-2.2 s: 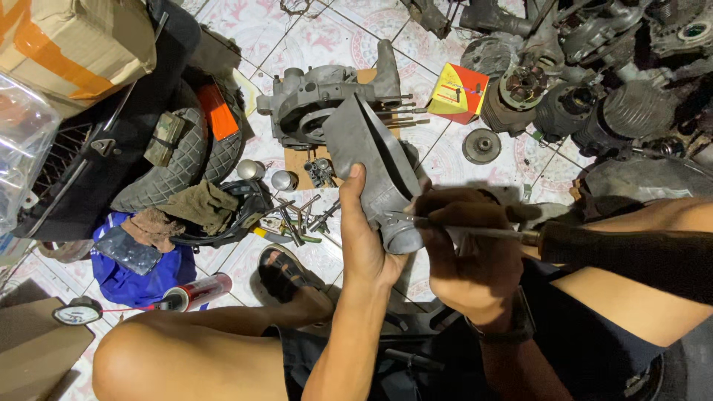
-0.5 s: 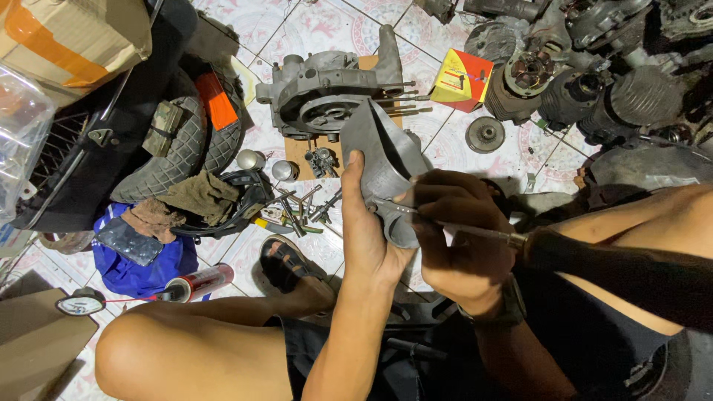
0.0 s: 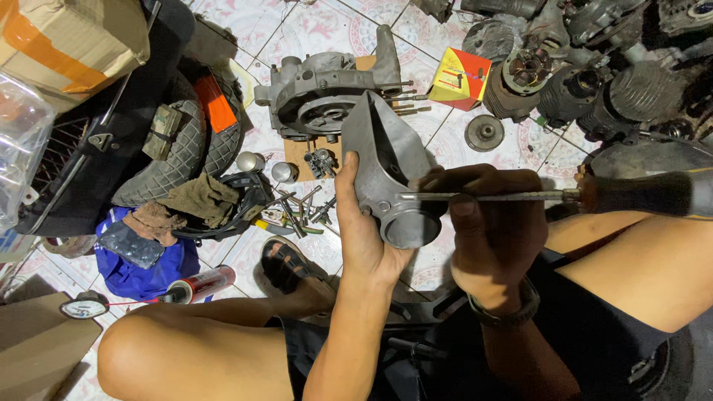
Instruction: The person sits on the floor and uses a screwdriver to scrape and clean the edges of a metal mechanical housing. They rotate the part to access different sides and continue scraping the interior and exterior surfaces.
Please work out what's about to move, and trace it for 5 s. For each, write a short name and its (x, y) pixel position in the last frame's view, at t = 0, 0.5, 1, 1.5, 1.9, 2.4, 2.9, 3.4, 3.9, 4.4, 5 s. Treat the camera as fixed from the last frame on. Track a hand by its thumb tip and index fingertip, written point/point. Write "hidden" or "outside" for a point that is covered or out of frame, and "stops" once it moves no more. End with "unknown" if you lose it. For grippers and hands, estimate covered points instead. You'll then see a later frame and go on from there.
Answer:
grey metal housing: (388, 167) (374, 167) (343, 165) (334, 165) (333, 165) (334, 164) (349, 163) (363, 162) (375, 168) (417, 192) (437, 182)
black and yellow screwdriver: (574, 196) (538, 240) (509, 257) (502, 277) (498, 267) (516, 250) (522, 317) (542, 257) (602, 292) (674, 318) outside
left hand: (353, 160)/(391, 147) (344, 160)/(395, 148) (326, 172)/(343, 169) (319, 177)/(325, 167) (317, 177)/(322, 166) (322, 178)/(319, 171) (328, 169)/(347, 169) (331, 161)/(380, 154) (335, 170)/(392, 139) (374, 192)/(425, 158) (373, 198)/(451, 167)
right hand: (459, 206)/(480, 192) (427, 217)/(441, 212) (418, 215)/(423, 212) (409, 213)/(417, 220) (405, 220)/(410, 214) (409, 206)/(421, 217) (426, 236)/(432, 244) (441, 204)/(445, 217) (495, 229)/(501, 232) (557, 258)/(558, 263) (642, 250)/(635, 253)

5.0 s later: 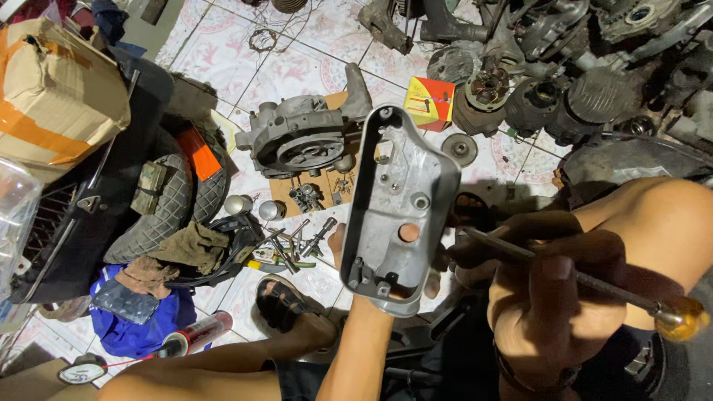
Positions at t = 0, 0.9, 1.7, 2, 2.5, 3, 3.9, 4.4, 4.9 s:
grey metal housing: (396, 212) (416, 202) (399, 229) (399, 239) (390, 240) (395, 241) (386, 247) stops
black and yellow screwdriver: (618, 294) (669, 209) (645, 239) (650, 245) (640, 258) (636, 269) (562, 293) (549, 310) (562, 314)
left hand: (339, 233)/(405, 197) (414, 244)/(386, 181) (348, 246)/(432, 235) (347, 249)/(427, 264) (344, 240)/(464, 280) (388, 251)/(446, 246) (334, 257)/(399, 229) (342, 262)/(396, 230) (340, 267)/(390, 229)
right hand: (555, 262)/(556, 264) (679, 220)/(675, 216) (557, 211)/(545, 221) (555, 222)/(548, 228) (542, 235)/(533, 240) (537, 247)/(530, 247) (524, 267)/(524, 279) (534, 301)/(514, 291) (542, 304)/(532, 293)

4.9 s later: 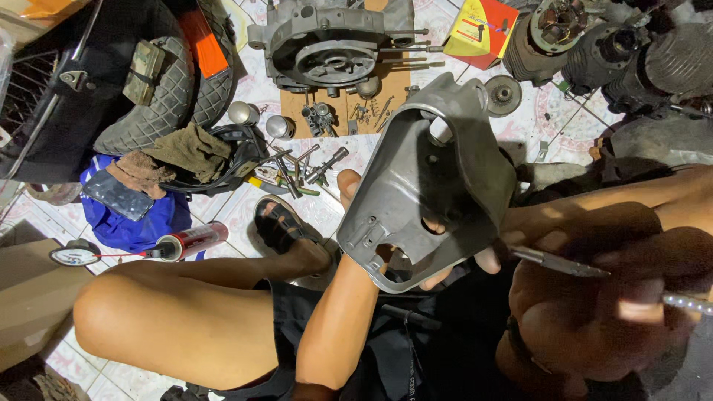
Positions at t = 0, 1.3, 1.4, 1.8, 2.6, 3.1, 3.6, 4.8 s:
grey metal housing: (429, 184) (122, 166) (109, 170) (104, 184) (186, 159) (185, 164) (200, 161) (193, 56)
black and yellow screwdriver: (676, 301) (435, 159) stops
small steel wrench: hidden hidden hidden (320, 157) hidden hidden hidden (351, 80)
left hand: (364, 196)/(435, 161) (92, 196)/(111, 147) (87, 202)/(107, 157) (90, 195)/(119, 180) (176, 165)/(195, 147) (185, 172)/(197, 161) (248, 164)/(209, 166) (208, 44)/(255, 70)
right hand: (643, 282)/(615, 265) (415, 194)/(437, 183) (421, 190)/(435, 181) (323, 169)/(321, 165) (321, 154)/(314, 160) (329, 157)/(327, 163) (299, 165)/(300, 166) (375, 104)/(346, 91)

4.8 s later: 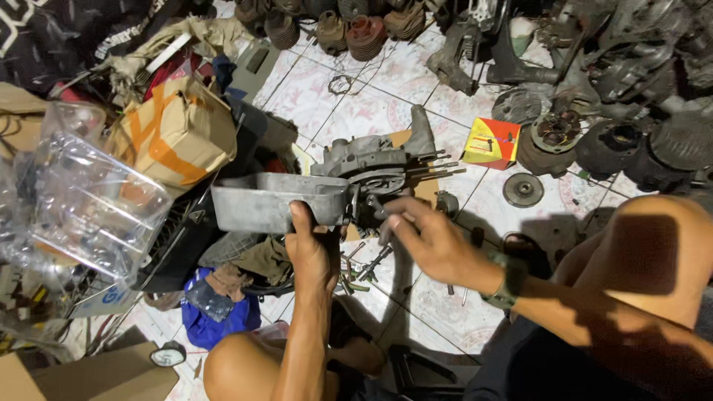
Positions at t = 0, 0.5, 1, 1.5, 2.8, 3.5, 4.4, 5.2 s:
grey metal housing: (284, 203) (307, 188) (314, 186) (317, 184) (307, 214) (282, 193) (275, 197) (269, 200)
small steel wrench: (379, 209) (385, 204) (389, 207) (393, 206) (374, 216) (357, 205) (359, 221) (366, 251)
left hand: (295, 198)/(318, 206) (329, 187)/(329, 185) (347, 184)/(334, 176) (357, 194)/(346, 183) (353, 221)/(330, 206) (320, 194)/(297, 187) (272, 202)/(284, 175) (301, 230)/(290, 176)
right hand: (396, 224)/(376, 216) (388, 225)/(383, 209) (394, 222)/(386, 204) (398, 219)/(386, 196) (376, 224)/(374, 242) (364, 208)/(356, 225) (356, 223)/(359, 234) (353, 229)/(360, 261)

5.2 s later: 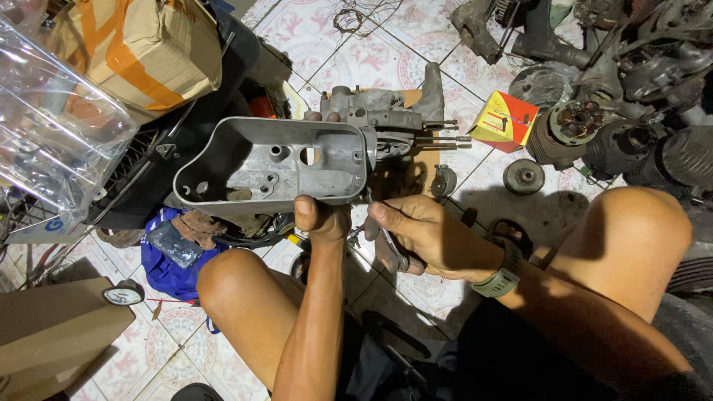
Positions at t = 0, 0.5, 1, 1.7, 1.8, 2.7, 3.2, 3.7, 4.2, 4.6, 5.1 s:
grey metal housing: (273, 164) (284, 165) (286, 163) (287, 171) (287, 171) (277, 167) (287, 165) (271, 165) (265, 164) (270, 164) (278, 165)
small steel wrench: (387, 236) (393, 236) (389, 233) (390, 239) (389, 239) (380, 228) (372, 207) (374, 203) (379, 229) (386, 227) (379, 234)
left hand: (312, 204)/(298, 135) (329, 218)/(273, 130) (327, 214)/(273, 129) (340, 220)/(276, 128) (339, 223)/(274, 127) (332, 182)/(303, 128) (280, 183)/(296, 147) (260, 174)/(277, 139) (299, 202)/(285, 137) (315, 213)/(276, 133) (322, 213)/(283, 130)
right hand: (374, 209)/(379, 246) (375, 211)/(372, 246) (378, 221)/(363, 204) (382, 223)/(363, 209) (381, 226)/(361, 214) (374, 240)/(362, 200) (367, 223)/(360, 184) (375, 228)/(369, 164) (376, 238)/(358, 196) (386, 227)/(362, 201) (371, 251)/(367, 203)

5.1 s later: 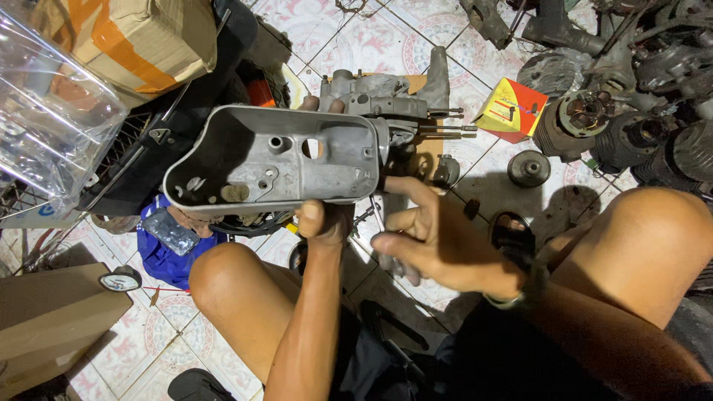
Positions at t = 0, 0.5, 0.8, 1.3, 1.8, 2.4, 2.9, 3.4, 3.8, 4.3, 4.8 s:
grey metal housing: (276, 157) (294, 152) (284, 153) (266, 155) (282, 153) (290, 154) (287, 155) (288, 155) (282, 152) (245, 150) (268, 143)
small steel wrench: (383, 232) (373, 199) (390, 188) (389, 230) (392, 230) (375, 204) (380, 205) (382, 203) (403, 197) (480, 129) (400, 196)
left hand: (323, 210)/(282, 118) (287, 178)/(298, 140) (269, 176)/(282, 138) (312, 206)/(289, 127) (328, 212)/(285, 125) (302, 184)/(308, 145) (314, 183)/(320, 144) (303, 185)/(314, 142) (272, 171)/(286, 131) (227, 164)/(249, 123) (273, 159)/(289, 120)
right hand: (375, 249)/(371, 198) (381, 212)/(373, 196) (387, 217)/(387, 191) (384, 236)/(373, 194) (384, 231)/(373, 199) (375, 224)/(378, 188) (376, 222)/(378, 208) (381, 220)/(380, 207) (391, 212)/(393, 198) (465, 134)/(484, 130) (402, 208)/(407, 198)

